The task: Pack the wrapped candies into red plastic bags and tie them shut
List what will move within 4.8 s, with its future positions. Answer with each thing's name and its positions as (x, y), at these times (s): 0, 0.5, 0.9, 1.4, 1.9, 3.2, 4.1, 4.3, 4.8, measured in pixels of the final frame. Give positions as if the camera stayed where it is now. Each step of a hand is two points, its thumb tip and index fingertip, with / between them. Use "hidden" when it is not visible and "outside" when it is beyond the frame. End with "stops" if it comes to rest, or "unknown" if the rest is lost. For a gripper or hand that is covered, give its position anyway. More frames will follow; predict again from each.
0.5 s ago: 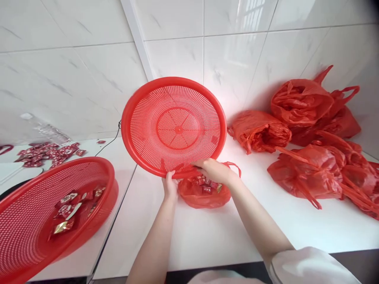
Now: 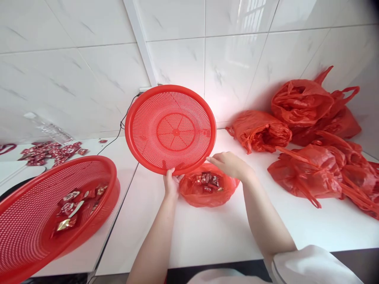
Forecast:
red plastic colander basket: (171, 129) (192, 104) (242, 67) (166, 95) (65, 224) (55, 206) stops
red plastic colander basket: (56, 211) (56, 211) (42, 220) (125, 166) (162, 142) stops
red plastic bag: (207, 188) (207, 188) (207, 188) (207, 188) (207, 188) (209, 183) (212, 169) (207, 188) (206, 193)
left hand: (175, 167)/(175, 164) (147, 169)/(146, 164) (134, 175)/(124, 175) (168, 173)/(164, 166) unknown
right hand: (208, 158)/(211, 165) (233, 133)/(227, 134) (274, 127)/(266, 123) (249, 138)/(234, 137) (151, 207)/(149, 214) (233, 170)/(239, 162) (225, 115)/(218, 122) (218, 135)/(208, 140) (218, 152)/(214, 146)

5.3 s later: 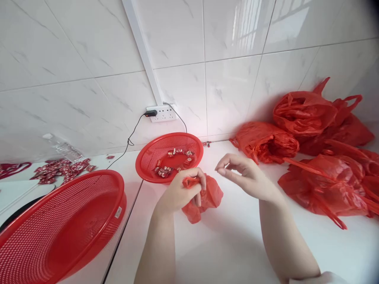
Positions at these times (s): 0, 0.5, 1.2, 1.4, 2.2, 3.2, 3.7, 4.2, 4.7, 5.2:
red plastic bag: (204, 197) (215, 203) (215, 194) (218, 193) (229, 198) (377, 161) (373, 164) stops
red plastic bag: hidden hidden hidden hidden hidden hidden (274, 151) (214, 180) (214, 194) (215, 193)
left hand: (202, 186)/(205, 187) (204, 191)/(216, 193) (190, 166)/(197, 167) (179, 162)/(187, 176) (188, 179)/(191, 184) (206, 198)/(207, 196) (206, 198)/(206, 186) (216, 200)/(215, 187) (220, 208)/(216, 202) (199, 214)/(188, 205)
right hand: (219, 174)/(217, 177) (214, 167)/(207, 160) (232, 158)/(230, 157) (240, 150)/(235, 153) (230, 173)/(231, 167) (350, 160)/(355, 150) (265, 162)/(268, 157) (231, 199)/(221, 183) (222, 199)/(225, 181) (241, 190)/(244, 188)

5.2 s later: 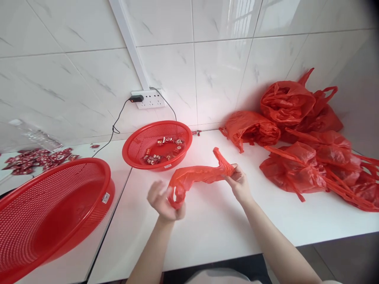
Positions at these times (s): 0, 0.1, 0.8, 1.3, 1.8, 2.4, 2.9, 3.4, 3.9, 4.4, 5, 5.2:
red plastic colander basket: (157, 145) (157, 145) (157, 145) (157, 145) (157, 145) (157, 145) (157, 145) (161, 140) (176, 123) (183, 125) (171, 127) (170, 127)
red plastic bag: (197, 175) (196, 176) (204, 182) (200, 185) (201, 196) (199, 194) (197, 189) (188, 190) stops
small candy with round emblem: hidden hidden hidden hidden hidden hidden hidden hidden (200, 160) (202, 166) (200, 174) hidden
left hand: (183, 195)/(173, 187) (196, 202)/(200, 198) (205, 195)/(206, 199) (199, 193)/(201, 190) (185, 202)/(185, 205) (189, 193)/(191, 183) (176, 169)/(182, 170) (167, 171)/(166, 168) (176, 173)/(172, 163) (180, 174)/(174, 164) (175, 172)/(172, 167) (175, 172)/(172, 166)
right hand: (223, 174)/(227, 172) (221, 176)/(225, 175) (222, 174)/(228, 172) (209, 189)/(203, 187) (217, 183)/(222, 184) (203, 188)/(201, 181) (197, 191)/(193, 174) (204, 182)/(198, 180) (206, 182)/(200, 177) (203, 179)/(201, 168) (208, 183)/(202, 184) (203, 186)/(197, 181)

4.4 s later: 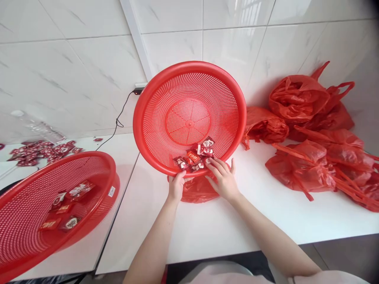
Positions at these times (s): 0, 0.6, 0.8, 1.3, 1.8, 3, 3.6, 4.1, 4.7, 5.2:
red plastic colander basket: (189, 119) (177, 121) (176, 121) (179, 122) (189, 124) (163, 119) (203, 130) (180, 124) (173, 122) (169, 121)
small candy with round emblem: (208, 162) (206, 170) hidden hidden hidden hidden hidden hidden hidden hidden
dark and white wrapped candy: (197, 166) (197, 166) (197, 166) (206, 175) hidden hidden hidden hidden hidden hidden
dark and white wrapped candy: (180, 163) (180, 163) (180, 163) (180, 163) (184, 163) (210, 184) hidden hidden hidden hidden
long red and white wrapped candy: (205, 151) (205, 151) (205, 151) (205, 151) (205, 151) (205, 151) (208, 158) (214, 160) (205, 169) hidden
left hand: (186, 170)/(180, 160) (180, 168)/(177, 162) (180, 168)/(177, 161) (182, 169)/(177, 160) (183, 169)/(180, 162) (172, 165)/(169, 158) (188, 169)/(186, 165) (175, 166)/(172, 160) (172, 166)/(168, 160) (170, 166)/(166, 161)
right hand: (209, 175)/(207, 164) (214, 180)/(208, 180) (209, 182)/(203, 177) (216, 176)/(205, 172) (188, 174)/(185, 158) (207, 169)/(202, 163) (203, 179)/(201, 163) (212, 163)/(210, 155) (207, 170)/(205, 165) (205, 178)/(202, 174)

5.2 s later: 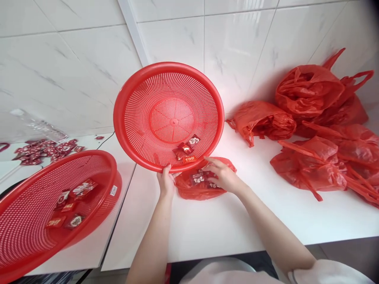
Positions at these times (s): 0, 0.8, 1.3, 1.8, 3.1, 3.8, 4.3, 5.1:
red plastic colander basket: (54, 206) (54, 206) (54, 206) (54, 206) (54, 206) (54, 206) (54, 206) (37, 220)
red plastic colander basket: (169, 118) (183, 124) (172, 123) (194, 126) (168, 124) (191, 128) (170, 129) (228, 117)
dark red candy with white print: (194, 140) (194, 140) (194, 140) (194, 140) (194, 140) (209, 156) hidden hidden
bunch of red wrapped candies: (182, 150) (182, 150) (182, 150) (198, 156) (207, 170) hidden hidden hidden
left hand: (171, 164)/(167, 159) (177, 165)/(175, 160) (173, 166)/(170, 160) (183, 169)/(183, 164) (170, 166)/(167, 162) (178, 166)/(178, 163) (169, 163)/(166, 159) (121, 177)/(120, 175)
right hand: (207, 177)/(204, 172) (199, 175)/(188, 167) (209, 171)/(205, 161) (188, 163)/(194, 148) (209, 166)/(214, 175) (196, 168)/(198, 156) (208, 178)/(201, 169) (244, 155)/(238, 154)

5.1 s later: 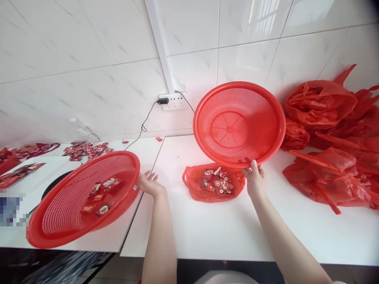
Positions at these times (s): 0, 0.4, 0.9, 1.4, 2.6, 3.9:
red plastic colander basket: (86, 197) (99, 191) (164, 149) (185, 142) stops
red plastic colander basket: (238, 125) (254, 127) (220, 112) (84, 218) (89, 207) (89, 207)
red plastic bag: (214, 183) (214, 183) (214, 183) (214, 183) (214, 184) (223, 184)
left hand: (145, 173)/(143, 172) (152, 172)/(148, 172) (166, 169)/(166, 169) (181, 164)/(182, 160) (188, 185)/(184, 189) (174, 155)/(167, 140)
right hand: (254, 161)/(248, 160) (263, 159)/(257, 158) (250, 156)/(245, 156) (156, 195)/(156, 203) (242, 183)/(242, 177) (267, 144)/(274, 141)

